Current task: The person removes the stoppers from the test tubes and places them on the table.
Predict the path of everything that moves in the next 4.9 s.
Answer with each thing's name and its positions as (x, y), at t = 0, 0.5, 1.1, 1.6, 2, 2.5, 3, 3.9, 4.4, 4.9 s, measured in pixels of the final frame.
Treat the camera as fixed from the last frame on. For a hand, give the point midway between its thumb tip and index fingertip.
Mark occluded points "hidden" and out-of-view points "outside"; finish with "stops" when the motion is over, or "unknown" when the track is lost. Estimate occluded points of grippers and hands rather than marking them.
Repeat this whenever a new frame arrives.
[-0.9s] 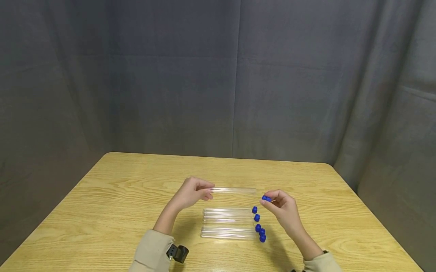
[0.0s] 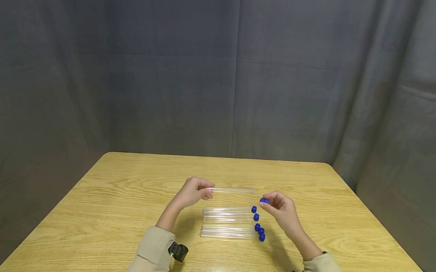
clear test tube: (230, 190) (230, 190) (230, 192) (229, 192) (228, 194) (228, 195) (226, 197) (227, 203) (227, 207) (227, 207)
blue stopper: (264, 201) (264, 201) (263, 202) (262, 204) (262, 204) (260, 205) stops
left hand: (214, 185) (215, 185) (215, 186) (215, 186) (214, 187) (214, 190) (212, 192) (212, 197) stops

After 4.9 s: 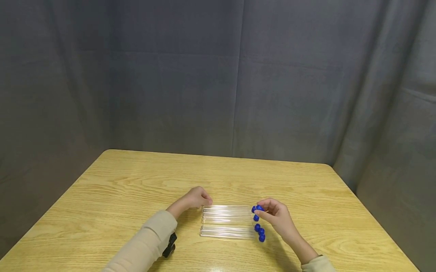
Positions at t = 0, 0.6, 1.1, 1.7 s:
blue stopper: (259, 208) (256, 201) (257, 196) (255, 200)
left hand: (213, 199) (209, 190) (208, 187) (206, 188)
right hand: (255, 203) (253, 197) (254, 191) (254, 195)

